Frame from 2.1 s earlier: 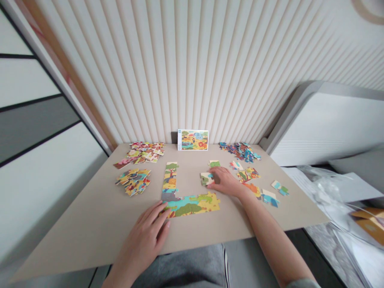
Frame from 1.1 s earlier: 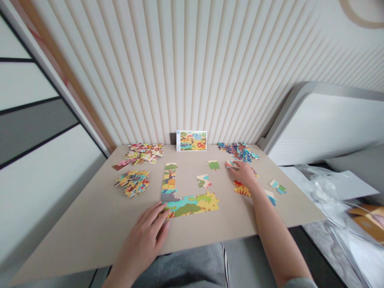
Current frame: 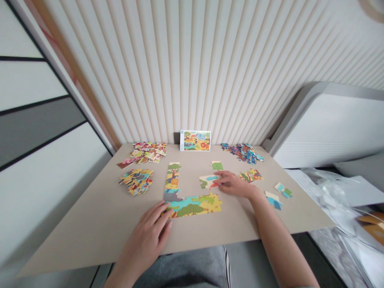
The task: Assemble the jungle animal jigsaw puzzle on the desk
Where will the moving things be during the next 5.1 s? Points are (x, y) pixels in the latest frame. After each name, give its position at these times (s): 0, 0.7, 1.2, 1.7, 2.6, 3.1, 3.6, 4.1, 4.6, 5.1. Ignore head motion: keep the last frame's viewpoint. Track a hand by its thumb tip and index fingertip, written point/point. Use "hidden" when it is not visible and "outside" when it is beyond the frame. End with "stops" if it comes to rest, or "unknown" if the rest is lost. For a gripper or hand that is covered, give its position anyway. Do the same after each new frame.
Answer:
cream and dark green puzzle piece: (205, 182) (196, 174) (196, 174) (196, 174) (196, 174) (196, 174) (196, 174) (196, 174) (190, 164) (186, 165)
cloud and red puzzle piece: (213, 181) (206, 175) (206, 175) (206, 175) (206, 175) (206, 175) (206, 175) (206, 175) (197, 163) (195, 164)
cream and blue puzzle piece: (274, 200) (274, 200) (274, 200) (274, 200) (274, 200) (274, 200) (274, 201) (246, 183) (208, 165) (206, 167)
left hand: (169, 224)/(175, 211) (169, 224)/(175, 210) (169, 224)/(174, 211) (169, 224)/(173, 210) (170, 225)/(175, 210) (171, 225)/(175, 211) (170, 224)/(175, 210) (190, 202)/(196, 193) (204, 178)/(204, 171) (203, 181)/(201, 172)
right hand: (221, 187)/(213, 183) (222, 170)/(217, 168) (217, 178)/(214, 174) (214, 179)/(209, 174) (276, 189)/(278, 184) (277, 187)/(282, 181) (274, 205)/(271, 192) (248, 188)/(244, 175) (211, 167)/(207, 161) (211, 170)/(204, 167)

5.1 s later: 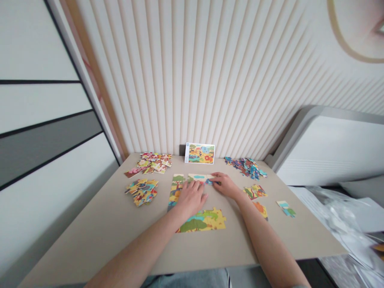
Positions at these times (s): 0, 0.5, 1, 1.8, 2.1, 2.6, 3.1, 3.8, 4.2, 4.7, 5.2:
left hand: (207, 195)/(205, 186) (207, 195)/(205, 186) (206, 195)/(204, 186) (205, 196)/(204, 188) (207, 195)/(206, 186) (202, 192)/(203, 184) (188, 183)/(190, 172) (186, 182)/(188, 175) stops
right hand: (215, 184)/(208, 180) (214, 183)/(209, 180) (214, 184)/(208, 182) (226, 183)/(223, 178) (228, 183)/(225, 178) (217, 185)/(214, 180) stops

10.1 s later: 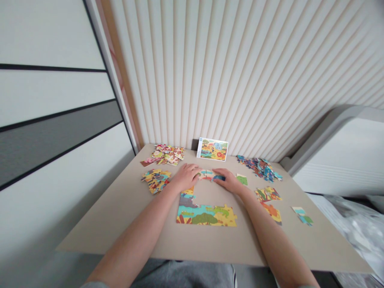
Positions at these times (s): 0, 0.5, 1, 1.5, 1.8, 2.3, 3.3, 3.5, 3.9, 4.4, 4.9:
turquoise and green puzzle piece: (302, 216) (302, 216) (302, 216) (302, 216) (302, 216) (302, 216) (301, 212) (299, 212) (244, 193) (221, 184) (218, 186)
left hand: (198, 175)/(203, 170) (203, 179)/(207, 179) (203, 179)/(208, 180) (202, 180)/(209, 178) (202, 179)/(209, 178) (200, 175)/(204, 174) (190, 170)/(195, 168) stops
right hand: (215, 180)/(212, 170) (215, 180)/(212, 171) (215, 179)/(212, 171) (221, 182)/(218, 173) (222, 180)/(218, 173) (233, 172)/(228, 170) (297, 210)/(303, 204) (299, 206)/(303, 201) (244, 184)/(241, 179) (228, 183)/(225, 178) (224, 188)/(220, 184)

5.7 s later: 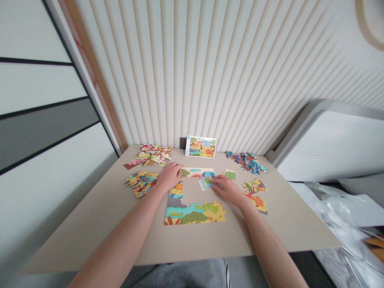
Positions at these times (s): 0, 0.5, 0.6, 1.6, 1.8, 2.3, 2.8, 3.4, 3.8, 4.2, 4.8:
turquoise and green puzzle piece: (206, 183) (206, 185) (206, 184) (211, 188) (212, 188) (220, 186) (234, 186) stops
orange and yellow puzzle section: (258, 203) (258, 203) (258, 203) (258, 203) (258, 203) (258, 203) (258, 203) (256, 202) (257, 207) (248, 208) (244, 210)
right hand: (213, 186)/(209, 182) (204, 192)/(205, 182) (206, 191)/(206, 183) (213, 195)/(209, 182) (214, 194)/(210, 182) (221, 193)/(217, 184) (235, 192)/(232, 186) (252, 212)/(245, 204) (250, 216)/(244, 210) (249, 215)/(247, 203) (242, 203)/(239, 195)

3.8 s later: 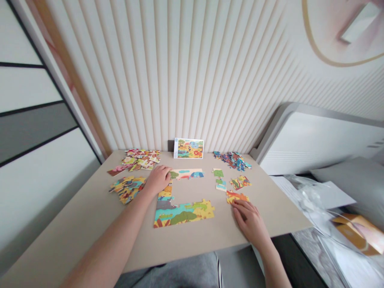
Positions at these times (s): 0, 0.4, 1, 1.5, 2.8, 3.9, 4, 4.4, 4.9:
turquoise and green puzzle piece: (221, 185) (221, 185) (221, 185) (221, 188) hidden (259, 189) stops
orange and yellow puzzle section: (238, 198) (231, 201) (227, 203) (235, 210) (235, 210) (235, 210) (235, 210) (235, 210) (223, 207)
yellow patterned puzzle piece: (244, 181) (244, 181) (244, 181) (244, 181) (245, 179) (242, 194) (241, 194) (240, 198) (227, 192)
right hand: (236, 210)/(230, 205) (235, 209)/(233, 198) (228, 198)/(225, 191) (220, 193)/(221, 184) (245, 183)/(246, 174) (247, 196)/(246, 193) (247, 197)/(246, 195) (244, 206)/(241, 199) (229, 212)/(223, 201)

